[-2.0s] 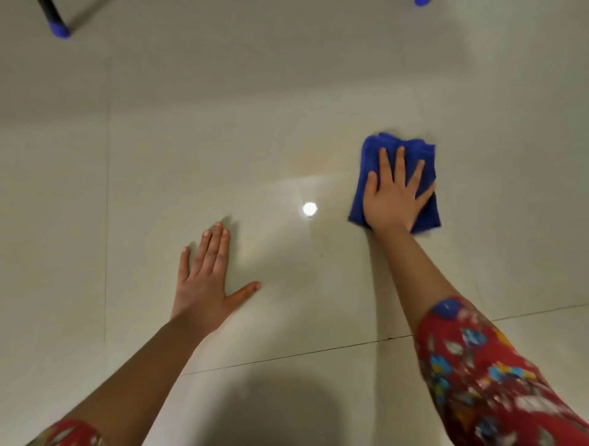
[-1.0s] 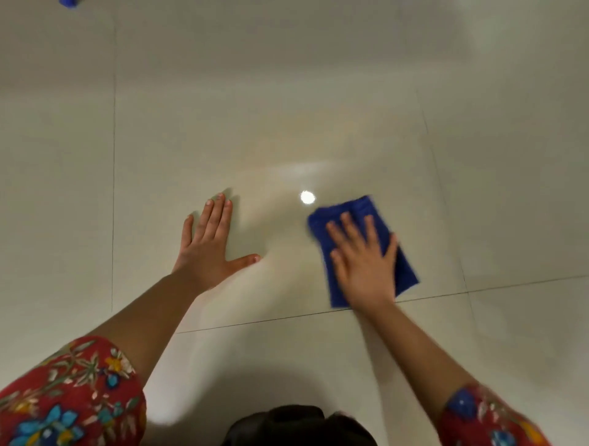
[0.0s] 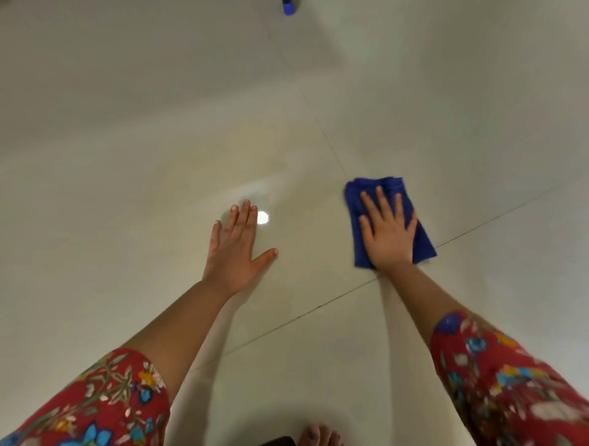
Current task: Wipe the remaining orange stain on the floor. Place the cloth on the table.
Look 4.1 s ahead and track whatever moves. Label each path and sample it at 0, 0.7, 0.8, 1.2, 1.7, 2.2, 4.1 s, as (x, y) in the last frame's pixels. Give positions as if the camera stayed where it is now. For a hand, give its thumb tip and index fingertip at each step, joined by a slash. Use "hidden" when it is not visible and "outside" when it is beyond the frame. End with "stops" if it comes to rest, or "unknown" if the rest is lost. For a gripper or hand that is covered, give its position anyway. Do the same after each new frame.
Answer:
blue cloth: (386, 223) (309, 160) (281, 165) (424, 185) (371, 297) (313, 308) (95, 244)
left hand: (275, 246)/(251, 204) (289, 224)/(265, 185) (290, 224)/(265, 186) (289, 224)/(265, 185) (301, 282)/(288, 233) (237, 301)/(217, 255) outside/(37, 265)
right hand: (362, 218)/(365, 196) (288, 161)/(287, 138) (263, 175)/(254, 154) (408, 173)/(422, 159) (346, 296)/(345, 266) (286, 316)/(282, 283) (59, 244)/(81, 253)

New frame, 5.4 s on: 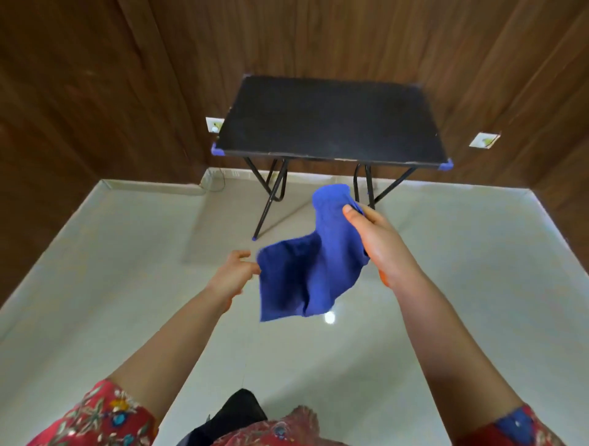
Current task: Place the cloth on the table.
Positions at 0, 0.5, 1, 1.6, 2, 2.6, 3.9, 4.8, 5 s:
blue cloth: (315, 260) (365, 220) (327, 252) (323, 239) (298, 292) (291, 303) (301, 277) (314, 267) (309, 236)
left hand: (259, 268)/(259, 255) (324, 206)/(328, 205) (298, 214)/(285, 201) (295, 192)/(296, 195) (282, 257)/(275, 245) (280, 289)/(282, 293) (289, 254)/(295, 254) (303, 245)/(303, 233) (307, 212)/(306, 196)
right hand: (344, 206)/(336, 209) (413, 126)/(394, 146) (358, 219)/(371, 211) (351, 220)/(366, 222) (333, 263)/(326, 265) (320, 297)/(312, 285) (321, 280)/(312, 264) (334, 246)/(331, 231) (311, 226)/(316, 226)

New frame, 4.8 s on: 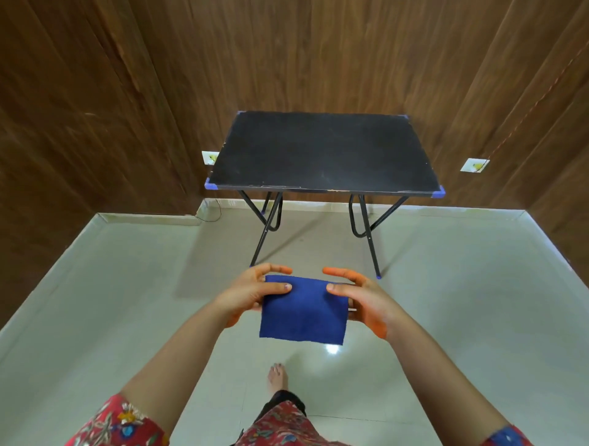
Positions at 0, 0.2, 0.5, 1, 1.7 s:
blue cloth: (305, 310) (299, 275) (303, 222) (307, 161) (302, 158)
left hand: (293, 287)/(293, 273) (297, 251)/(295, 233) (264, 199)/(268, 197) (262, 153)/(265, 157) (270, 138)/(272, 141)
right hand: (324, 287)/(321, 270) (301, 265)/(307, 264) (304, 217)/(308, 216) (311, 159)/(312, 157) (312, 158)/(313, 158)

